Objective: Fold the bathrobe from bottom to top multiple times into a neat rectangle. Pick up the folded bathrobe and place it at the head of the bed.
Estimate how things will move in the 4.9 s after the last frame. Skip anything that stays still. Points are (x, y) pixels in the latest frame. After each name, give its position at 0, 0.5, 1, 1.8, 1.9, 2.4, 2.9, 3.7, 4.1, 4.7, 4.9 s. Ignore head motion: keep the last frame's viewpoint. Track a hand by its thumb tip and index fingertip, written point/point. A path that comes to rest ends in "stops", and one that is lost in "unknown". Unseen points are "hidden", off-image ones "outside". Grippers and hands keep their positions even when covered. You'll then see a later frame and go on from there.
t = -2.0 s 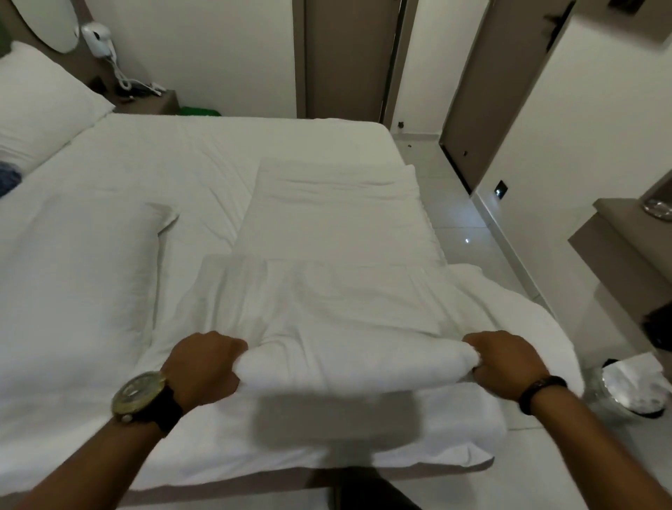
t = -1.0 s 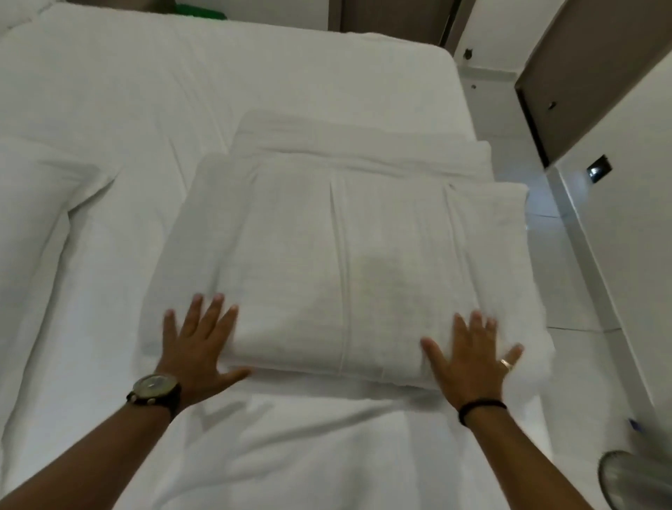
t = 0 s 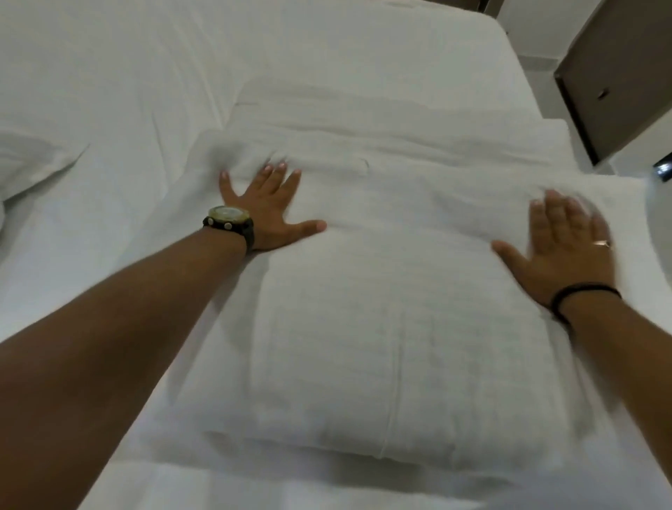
white folded bathrobe: (388, 284) (388, 284) (388, 308) hidden hidden (371, 360) (371, 360) (371, 360) (371, 360) (372, 363) (375, 396)
left hand: (321, 221)/(294, 170) (294, 347)/(270, 276) (177, 410)/(183, 388) unknown
right hand: (499, 242)/(544, 207) (490, 420)/(528, 378) (583, 496)/(567, 478) unknown

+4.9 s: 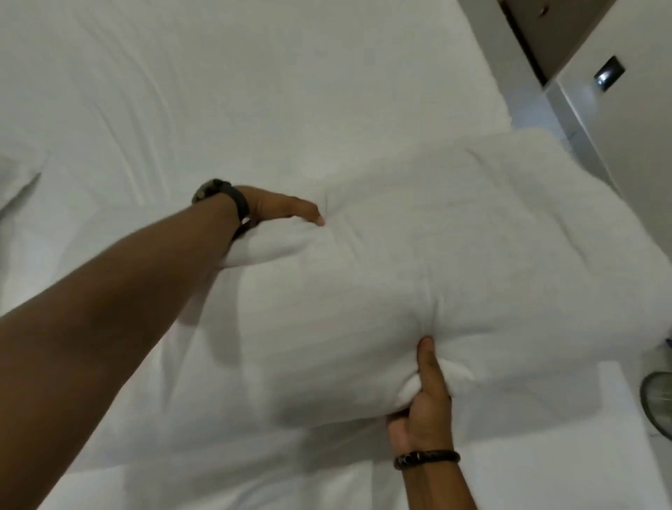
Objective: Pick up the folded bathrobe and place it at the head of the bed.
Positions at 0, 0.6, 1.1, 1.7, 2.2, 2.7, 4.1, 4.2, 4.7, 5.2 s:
white folded bathrobe: (357, 300) (399, 410) outside hidden hidden hidden outside stops
white pillow: (15, 179) (15, 179) (15, 179) (15, 179) (15, 179) (15, 179) (15, 179) (15, 179) outside outside
left hand: (332, 223)/(312, 245) (295, 395)/(323, 388) (188, 416)/(198, 476) unknown
right hand: (416, 339)/(400, 327) (521, 354)/(499, 346) (589, 456)/(483, 399) unknown

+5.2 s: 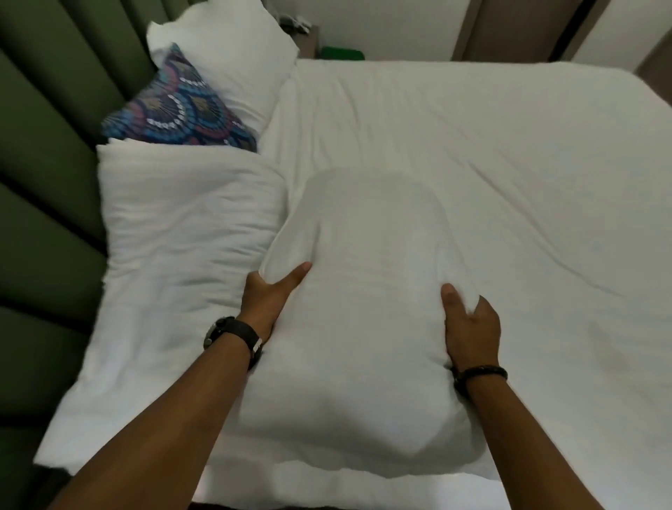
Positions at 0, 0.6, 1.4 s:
white pillow: (365, 321) (76, 307) (103, 305)
left hand: (310, 260)/(285, 267) (35, 216)/(45, 224) (24, 318)/(30, 325)
right hand: (449, 283)/(449, 289) (265, 263)/(253, 261) (194, 325)/(236, 320)

